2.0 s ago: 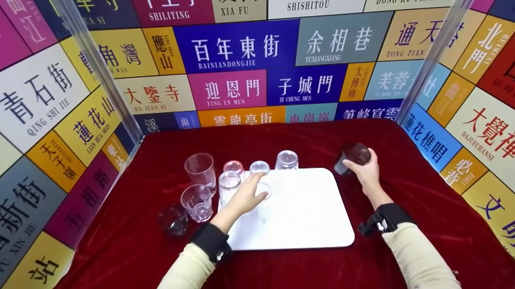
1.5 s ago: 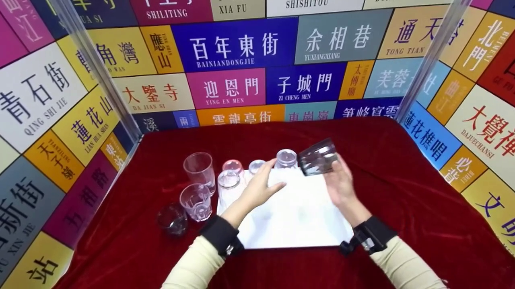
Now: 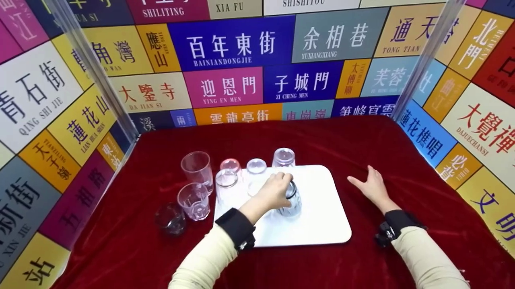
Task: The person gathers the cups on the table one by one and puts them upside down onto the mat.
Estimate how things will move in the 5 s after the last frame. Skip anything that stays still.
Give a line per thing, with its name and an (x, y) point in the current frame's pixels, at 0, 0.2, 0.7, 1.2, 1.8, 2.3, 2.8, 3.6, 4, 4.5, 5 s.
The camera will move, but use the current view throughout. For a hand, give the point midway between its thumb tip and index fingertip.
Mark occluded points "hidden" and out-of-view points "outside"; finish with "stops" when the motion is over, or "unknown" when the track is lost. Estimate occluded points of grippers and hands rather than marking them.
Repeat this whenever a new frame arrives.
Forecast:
tall clear glass: (198, 172) (198, 172) (198, 172) (198, 172) (198, 172) (200, 170) (194, 159) (230, 138) (240, 142) (263, 149) (273, 151)
left hand: (295, 188) (296, 189) (297, 189) (278, 166) (194, 160) (201, 162) (195, 150) (215, 139) (226, 142) (247, 144) (256, 148)
right hand: (365, 168) (366, 168) (366, 167) (369, 168) (370, 168) (373, 171) (373, 171) (367, 171) (356, 156) (302, 140) (300, 147)

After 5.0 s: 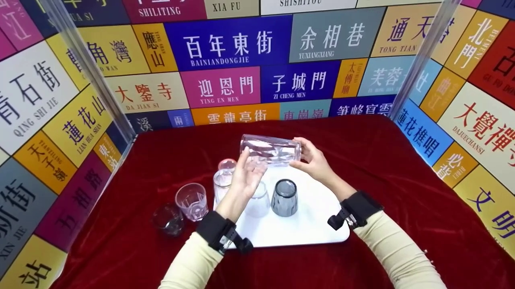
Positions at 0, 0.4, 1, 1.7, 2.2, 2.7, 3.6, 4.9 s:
tall clear glass: (270, 151) (314, 139) (313, 160) (308, 160) stops
left hand: (254, 148) (250, 151) (233, 153) (218, 158) (190, 153) (184, 183) (165, 214) unknown
right hand: (298, 147) (338, 123) (318, 147) (312, 148) (327, 146) (360, 156) (363, 160) (348, 150)

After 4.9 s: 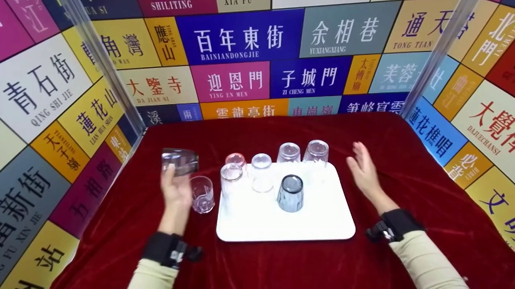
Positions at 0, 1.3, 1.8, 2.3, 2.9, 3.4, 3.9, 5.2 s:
small smoky gray glass: hidden (285, 151) (328, 182) (318, 189) stops
short clear faceted glass: (201, 195) (201, 195) (201, 195) (201, 195) (205, 192) (204, 193) (204, 191) (272, 135)
right hand: (357, 147) (302, 145) (329, 167) (319, 179) (319, 180) (328, 170) (370, 157) (327, 137)

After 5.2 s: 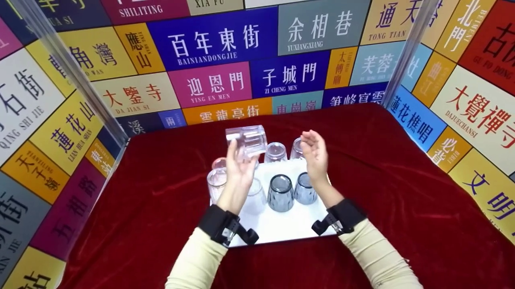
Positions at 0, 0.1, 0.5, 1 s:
short clear faceted glass: (246, 140) (254, 141) (269, 144) (300, 140)
left hand: (241, 136) (249, 137) (263, 141) (258, 143)
right hand: (310, 134) (300, 135) (291, 139) (313, 132)

